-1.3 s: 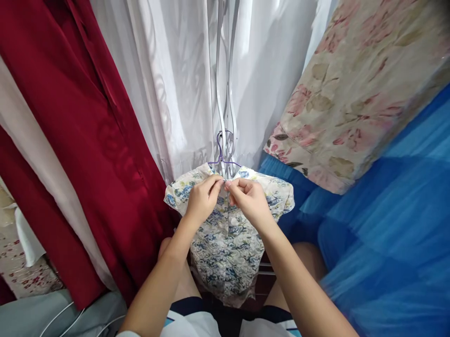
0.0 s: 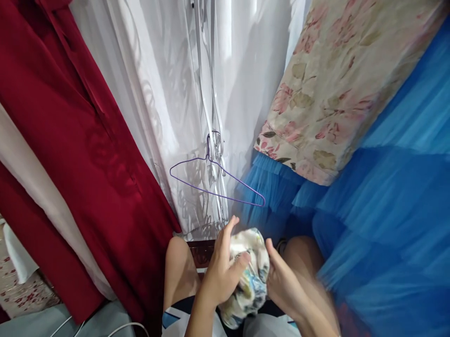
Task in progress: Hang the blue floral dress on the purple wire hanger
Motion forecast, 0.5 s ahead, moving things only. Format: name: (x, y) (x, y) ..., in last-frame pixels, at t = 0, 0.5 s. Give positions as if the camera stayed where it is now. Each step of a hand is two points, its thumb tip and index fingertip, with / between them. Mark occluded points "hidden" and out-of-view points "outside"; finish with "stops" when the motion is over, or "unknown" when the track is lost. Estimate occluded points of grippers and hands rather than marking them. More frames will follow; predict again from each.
blue floral dress: (246, 273) (245, 225)
left hand: (247, 253)/(240, 223) (234, 240)/(234, 238)
right hand: (262, 242)/(237, 250) (258, 171)/(257, 174)

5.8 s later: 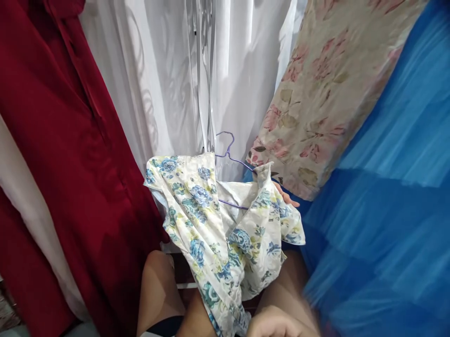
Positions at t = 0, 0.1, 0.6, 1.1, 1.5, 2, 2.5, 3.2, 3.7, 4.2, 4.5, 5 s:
blue floral dress: hidden hidden hidden (210, 229) (212, 233) (213, 233) (222, 231) (217, 237) (219, 240) (225, 229) (236, 242) (240, 281)

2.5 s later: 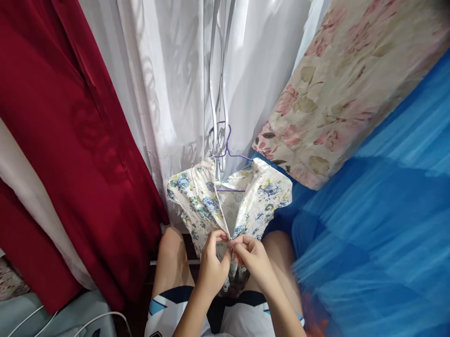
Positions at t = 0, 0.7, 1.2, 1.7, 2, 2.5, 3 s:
blue floral dress: (226, 217) (222, 223) (227, 226) (230, 216) (239, 228) (245, 265) (240, 249)
left hand: (230, 247)/(229, 240) (233, 263)/(236, 267) (231, 173)/(233, 178) (170, 187)/(172, 191) (198, 212)/(199, 216) (246, 226)/(247, 215) (190, 233)/(183, 239)
right hand: (230, 241)/(234, 252) (234, 167)/(233, 176) (234, 176)/(237, 185) (229, 209)/(234, 216) (253, 215)/(258, 229) (249, 232)/(235, 236) (255, 210)/(249, 208)

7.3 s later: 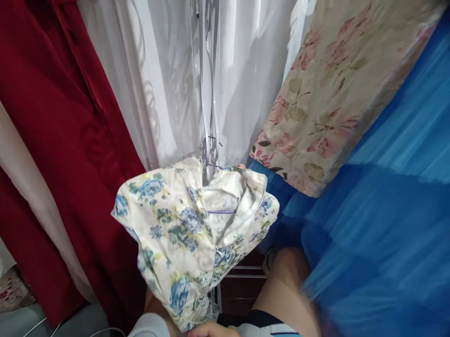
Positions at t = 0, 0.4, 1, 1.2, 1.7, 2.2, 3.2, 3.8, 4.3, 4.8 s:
blue floral dress: hidden (204, 231) (206, 225) (205, 225) (205, 238) (206, 222) (211, 230) (219, 243) (231, 289) (249, 297)
purple wire hanger: hidden (213, 179) (201, 172) stops

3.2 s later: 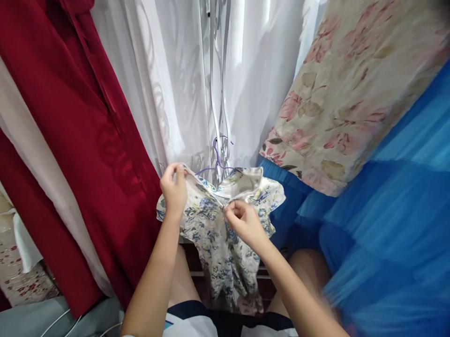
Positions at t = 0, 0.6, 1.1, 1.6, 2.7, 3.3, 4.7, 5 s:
blue floral dress: (225, 229) (232, 243) (248, 289) (266, 298) (220, 229) (224, 230) stops
left hand: (182, 168)/(185, 169) (203, 234)/(205, 237) (285, 311)/(286, 287) (230, 294)/(216, 297) (164, 201)/(168, 196) (169, 185)/(171, 184) (174, 182)/(177, 179) (176, 175)/(176, 173)
right hand: (222, 210)/(226, 217) (234, 254)/(241, 263) (271, 283)/(262, 297) unknown

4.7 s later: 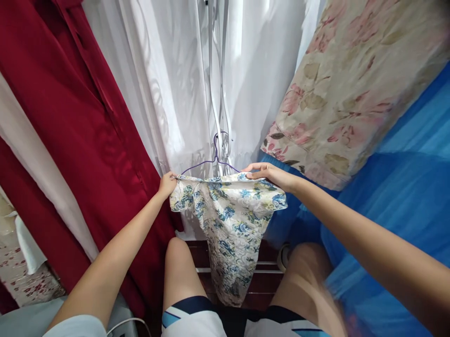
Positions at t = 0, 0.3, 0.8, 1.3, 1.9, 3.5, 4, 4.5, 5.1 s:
blue floral dress: (229, 227) (227, 226) (221, 223) (225, 232) (233, 227) (177, 280) (190, 255) (229, 229) (230, 231)
purple wire hanger: (217, 168) (217, 168) (217, 168) (217, 168) (217, 168) (165, 187) (209, 192) (231, 170) (234, 178)
left hand: (175, 181)/(178, 177) (177, 173)/(177, 171) (180, 169)/(182, 165) (180, 174)/(181, 180) (201, 161)/(203, 167) (183, 174)/(190, 176) unknown
right hand: (247, 177)/(243, 174) (246, 178)/(242, 175) (246, 178)/(241, 176) (265, 182)/(273, 193) (266, 186)/(275, 196) (238, 285)/(214, 225) (262, 242)/(266, 199) (283, 196)/(276, 164) (233, 243)/(234, 258)

